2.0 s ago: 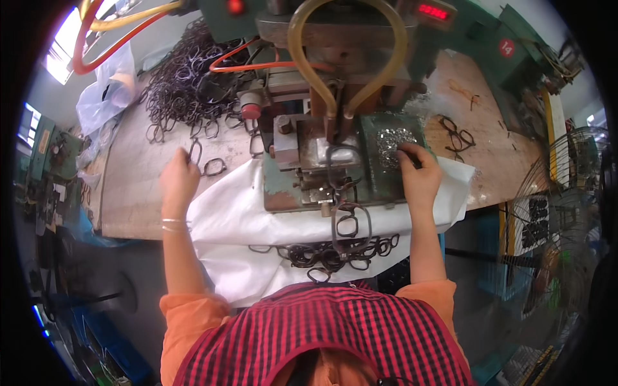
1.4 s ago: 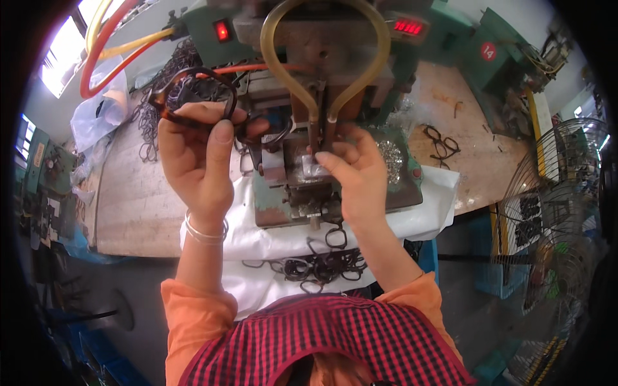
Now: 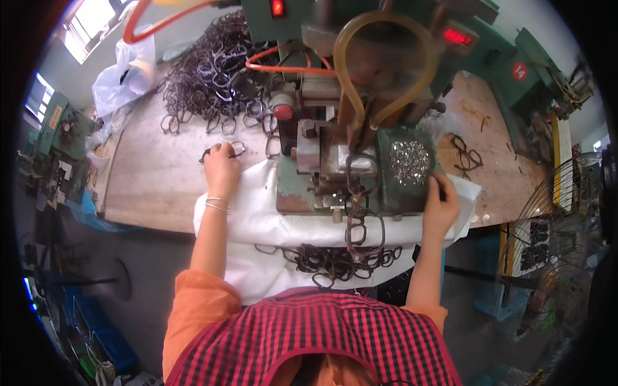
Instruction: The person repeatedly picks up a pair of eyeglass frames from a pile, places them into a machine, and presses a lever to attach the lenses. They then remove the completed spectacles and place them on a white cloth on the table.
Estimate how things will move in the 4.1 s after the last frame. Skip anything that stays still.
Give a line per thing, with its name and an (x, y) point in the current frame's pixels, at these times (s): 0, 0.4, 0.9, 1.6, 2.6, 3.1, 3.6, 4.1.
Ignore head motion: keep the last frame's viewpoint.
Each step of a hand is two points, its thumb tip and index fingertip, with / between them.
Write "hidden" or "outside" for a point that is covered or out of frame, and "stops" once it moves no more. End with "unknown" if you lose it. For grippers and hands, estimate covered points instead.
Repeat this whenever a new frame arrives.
dark eyeglass frame: (224, 152) (233, 127) (264, 85) (305, 168) (367, 208) stops
dark eyeglass frame: hidden hidden hidden hidden hidden (234, 129) (236, 127) (354, 186)
left hand: (230, 157)/(231, 152) (244, 126)/(242, 123) (246, 92)/(240, 80) (312, 176)/(312, 171) (267, 89)/(269, 87) (242, 126)/(244, 119) (225, 140)/(219, 119) (338, 209)/(343, 208)
right hand: (432, 180)/(435, 174) (394, 153)/(397, 138) (360, 148)/(371, 130) (363, 161)/(357, 145) (416, 155)/(417, 149) (430, 191)/(432, 180) (359, 150)/(372, 120) (413, 151)/(415, 141)

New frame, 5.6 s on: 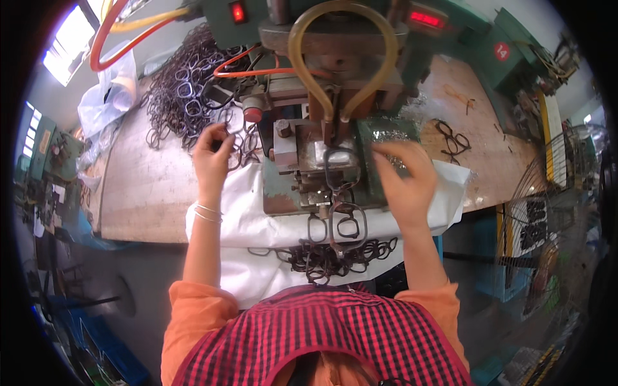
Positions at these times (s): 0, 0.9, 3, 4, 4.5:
dark eyeglass frame: (226, 135) (348, 192) (343, 213) hidden hidden
dark eyeglass frame: hidden hidden (253, 125) (247, 95) (348, 188)
left hand: (232, 138)/(225, 127) (339, 203)/(339, 203) (238, 130)/(219, 120) (248, 106)/(227, 89) (340, 207)/(341, 209)
right hand: (379, 157)/(382, 144) (411, 155)/(414, 144) (333, 142)/(350, 117) (339, 143)/(360, 131) (419, 158)/(424, 142)

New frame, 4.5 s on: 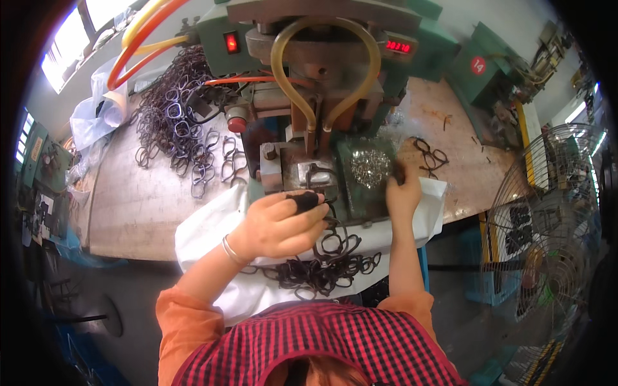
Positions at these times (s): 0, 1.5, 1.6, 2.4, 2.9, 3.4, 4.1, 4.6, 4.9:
dark eyeglass frame: hidden (211, 165) (203, 164) (313, 211) (322, 213) (322, 213) (322, 213) (322, 213) hidden
dark eyeglass frame: hidden hidden hidden hidden hidden hidden (207, 185) (309, 233) (319, 214)
left hand: (318, 222)/(318, 223) (204, 160)/(203, 156) (187, 175)/(179, 161) (299, 220)/(302, 217) (292, 244)/(300, 238) (197, 138)/(195, 134) (198, 173)/(196, 167) (296, 205)/(302, 209) (312, 195)/(324, 208)
right hand: (392, 172)/(396, 157) (323, 162)/(333, 142) (318, 164)/(332, 138) (362, 177)/(365, 163) (358, 166)/(358, 162) (375, 176)/(376, 169) (320, 162)/(332, 136) (345, 174)/(348, 155) (365, 176)/(368, 169)

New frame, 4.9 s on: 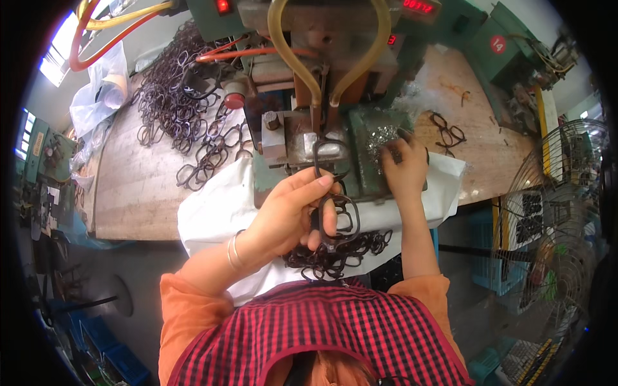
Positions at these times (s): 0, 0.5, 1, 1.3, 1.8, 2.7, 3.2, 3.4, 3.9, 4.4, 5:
dark eyeglass frame: hidden hidden hidden (197, 128) (209, 72) (335, 192) (335, 192) (335, 192) (335, 192) hidden hidden
dark eyeglass frame: hidden hidden hidden hidden hidden hidden (203, 159) (200, 163) (177, 161) (328, 207) (333, 193)
left hand: (326, 170)/(338, 185) (196, 155)/(194, 149) (212, 122)/(214, 123) (205, 121)/(207, 122) (219, 93)/(214, 77) (261, 228)/(261, 217) (197, 164)/(199, 163) (193, 172)/(195, 170) (210, 159)/(194, 136) (313, 186)/(331, 208) (301, 183)/(309, 192)
right hand: (384, 152)/(388, 144) (400, 141)/(400, 133) (421, 184)/(424, 178) (360, 143)/(364, 127) (328, 140)/(347, 107) (405, 154)/(407, 149) (412, 169)/(414, 162) (409, 178)/(411, 170) (329, 134)/(347, 103) (396, 157)/(400, 149) (414, 154)/(415, 149)

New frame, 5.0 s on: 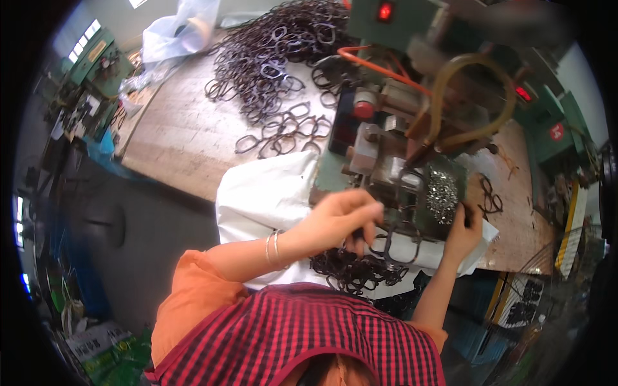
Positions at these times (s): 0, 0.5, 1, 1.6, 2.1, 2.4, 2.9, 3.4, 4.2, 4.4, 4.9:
dark eyeglass frame: hidden hidden (265, 139) (367, 57) (400, 221) (404, 212) (409, 222) (409, 222) (409, 222) hidden hidden
dark eyeglass frame: hidden hidden hidden hidden hidden hidden hidden (272, 128) (339, 80) (358, 69) (400, 212)
left hand: (374, 198)/(375, 209) (319, 83)/(302, 61) (282, 131)/(281, 128) (374, 82)/(374, 57) (385, 196)/(395, 213) (403, 199)/(408, 219) (300, 157)/(301, 152) (271, 128)/(270, 123) (345, 99)/(355, 82) (364, 101)/(374, 93) (404, 197)/(409, 218)
right hand: (461, 208)/(463, 203) (460, 211)/(464, 205) (424, 167)/(434, 151) (412, 162)/(428, 141) (442, 208)/(451, 201) (453, 198)/(455, 196) (453, 205)/(457, 200) (463, 238)/(468, 234) (414, 164)/(430, 146) (409, 180)/(432, 151) (444, 198)/(448, 193)

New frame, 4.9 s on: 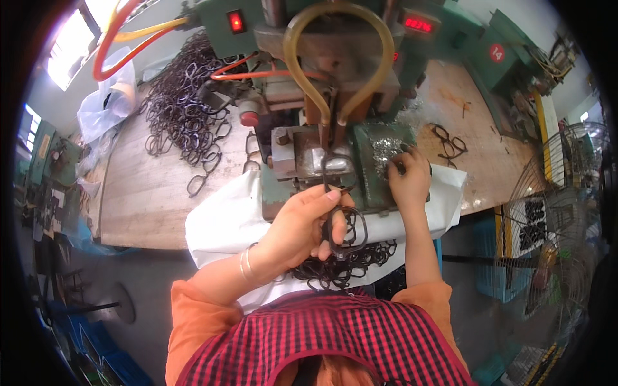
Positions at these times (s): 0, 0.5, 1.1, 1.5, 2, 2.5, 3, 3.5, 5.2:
dark eyeglass frame: (204, 174) (204, 174) (211, 169) (209, 156) (341, 201) (342, 202) (342, 202) (342, 202) hidden
dark eyeglass frame: hidden hidden hidden hidden hidden (212, 142) (218, 141) (220, 169) (344, 200)
left hand: (334, 185)/(350, 202) (188, 156)/(186, 151) (208, 158)/(208, 158) (208, 155)/(200, 150) (325, 212)/(326, 209) (302, 233)/(302, 227) (229, 136)/(220, 129) (213, 147)/(216, 148) (229, 129)/(223, 121)
right hand: (394, 165)/(397, 158) (408, 155)/(409, 148) (406, 190)/(409, 181) (340, 151)/(352, 126) (388, 163)/(393, 152) (390, 156)/(395, 148) (398, 155)/(397, 151) (355, 152)/(358, 137) (399, 159)/(401, 156)

